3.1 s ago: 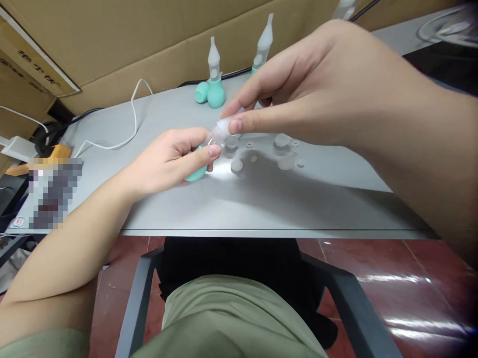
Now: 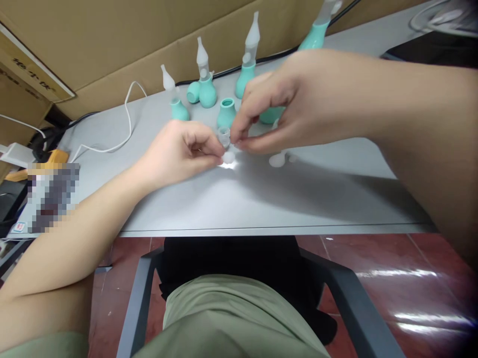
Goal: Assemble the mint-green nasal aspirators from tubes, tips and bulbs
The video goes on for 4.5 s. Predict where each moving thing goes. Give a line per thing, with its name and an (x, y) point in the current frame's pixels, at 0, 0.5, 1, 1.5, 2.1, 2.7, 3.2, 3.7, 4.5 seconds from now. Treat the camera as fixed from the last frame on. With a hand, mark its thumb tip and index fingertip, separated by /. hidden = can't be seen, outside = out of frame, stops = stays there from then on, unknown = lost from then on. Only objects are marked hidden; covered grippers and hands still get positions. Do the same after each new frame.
white silicone tip: (228, 156) (216, 116) (216, 114) (215, 116) (223, 123) (228, 130) (222, 131) (223, 136) (226, 153)
small translucent valve: (234, 145) (225, 109) (223, 108) hidden hidden hidden hidden hidden hidden
left hand: (224, 161)/(219, 159) (215, 118)/(208, 113) (210, 117)/(208, 113) (211, 119)/(208, 118) (218, 120)/(214, 124) (218, 126)/(215, 127) (230, 137)/(203, 137) (229, 142)/(210, 139) (220, 155)/(231, 160)
right hand: (244, 140)/(235, 144) (228, 101)/(215, 106) (218, 103)/(213, 105) (207, 118)/(220, 113) (224, 124)/(224, 116) (223, 131)/(225, 123) (204, 120)/(218, 107) (225, 142)/(231, 134) unknown

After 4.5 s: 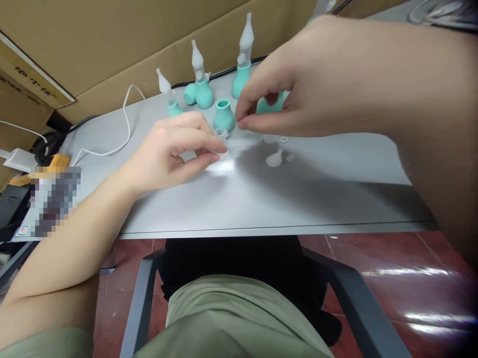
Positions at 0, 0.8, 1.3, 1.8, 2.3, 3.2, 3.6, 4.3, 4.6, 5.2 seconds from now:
white silicone tip: (223, 154) (223, 165) stops
clear plastic tube: (222, 135) (219, 140) (217, 135) (219, 129) (221, 130) (222, 133) (220, 118) (220, 123) (219, 122) (233, 78)
left hand: (216, 157)/(227, 161) (214, 144)/(216, 144) (219, 139)/(210, 139) (218, 137)/(211, 131) (221, 137)/(216, 134) (224, 141)/(214, 134) (219, 137)/(206, 124) (207, 124)/(207, 130) (203, 121)/(202, 131) (220, 130)/(215, 90)

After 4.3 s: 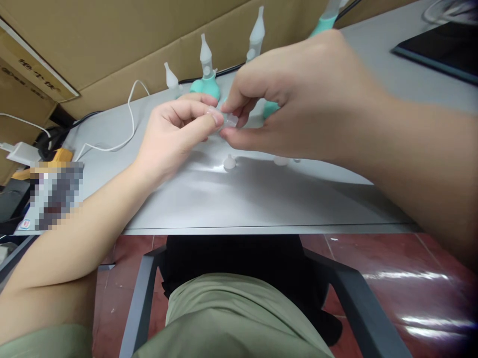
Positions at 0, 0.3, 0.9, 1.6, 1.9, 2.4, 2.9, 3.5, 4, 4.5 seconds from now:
clear plastic tube: (227, 119) (226, 118) (242, 73) (242, 85) (245, 78) (236, 88) (234, 96) (234, 102) (233, 104) (234, 108)
mint-green bulb: (228, 106) (228, 106) (228, 106) (231, 119) (223, 120) (217, 132) (217, 139) (218, 141) (218, 142) (216, 145)
left hand: (214, 121)/(214, 126) (210, 117)/(209, 127) (230, 125)/(224, 85) (235, 125)/(234, 112) (226, 104)/(223, 106) (226, 112)/(235, 119) (228, 114)/(239, 124) (240, 116)/(237, 127) (250, 119)/(237, 129) (247, 123)/(235, 135)
right hand: (223, 126)/(225, 118) (223, 124)/(228, 117) (245, 83)/(223, 71) (238, 87)/(233, 73) (241, 79)/(242, 60) (231, 75)/(226, 80) (227, 92)/(229, 91) (226, 105)/(227, 94) (228, 108)/(229, 97) (230, 121)/(231, 105)

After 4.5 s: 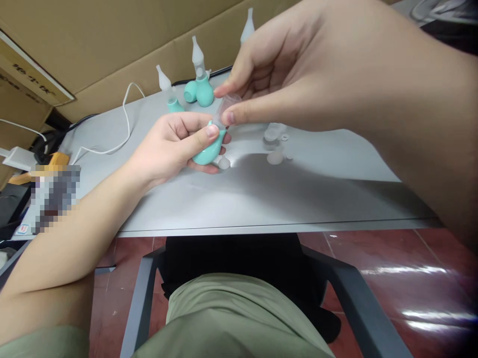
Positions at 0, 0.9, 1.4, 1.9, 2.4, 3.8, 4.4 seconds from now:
white silicone tip: (224, 163) (224, 163) (224, 163) (225, 135) (226, 94) (226, 127) (217, 99)
clear plastic tube: (225, 109) (222, 106) (219, 102) (202, 100) (213, 122) (217, 136) (212, 119)
mint-green bulb: (208, 146) (203, 144) (202, 138) (190, 136) (198, 151) (194, 150) (205, 150)
left hand: (236, 124)/(228, 136) (238, 117)/(226, 132) (229, 118)/(220, 127) (204, 107)/(203, 115) (231, 123)/(219, 131) (225, 139)/(215, 154) (232, 125)/(217, 128)
right hand: (222, 123)/(221, 107) (217, 115)/(217, 97) (213, 115)/(212, 96) unknown

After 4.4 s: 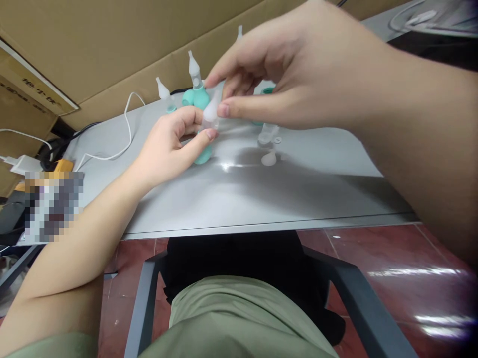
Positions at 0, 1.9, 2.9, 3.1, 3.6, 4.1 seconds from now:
white silicone tip: (212, 107) (209, 78) stops
clear plastic tube: (209, 125) (212, 94) stops
mint-green bulb: (203, 154) (214, 110) stops
white silicone tip: (269, 158) (242, 150) (221, 123) (219, 122) (228, 133) (225, 133)
small translucent valve: (284, 156) hidden hidden (226, 118) hidden hidden
left hand: (227, 130)/(214, 133) (241, 160)/(242, 147) (220, 130)/(207, 122) (216, 131)/(206, 120) (231, 144)/(227, 124) (231, 145)/(226, 126)

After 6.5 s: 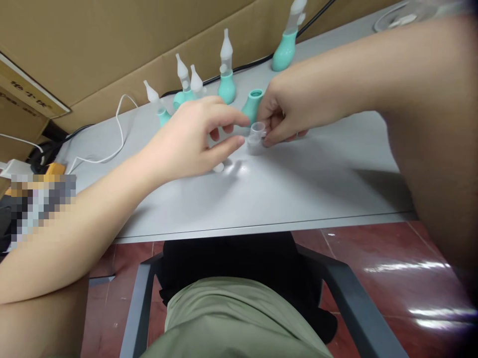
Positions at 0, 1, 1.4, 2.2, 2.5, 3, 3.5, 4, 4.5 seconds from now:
clear plastic tube: (256, 136) (215, 129) (214, 130) (211, 131) (210, 131) (211, 131) (210, 126) (212, 124) (210, 128)
left hand: (234, 143)/(249, 131) (222, 138)/(209, 132) (218, 134)/(212, 135) (218, 134)/(213, 135) (218, 132)/(212, 136) (217, 133)/(212, 136) (219, 125)/(208, 131) (205, 120)/(204, 127) (203, 127)/(200, 133)
right hand: (270, 139)/(275, 131) (217, 123)/(219, 122) (207, 125)/(211, 126) (211, 124)/(209, 126) (212, 127)/(209, 126) (206, 128)/(207, 126) (212, 129)/(204, 123) (208, 133)/(213, 126) (210, 134)/(214, 128)

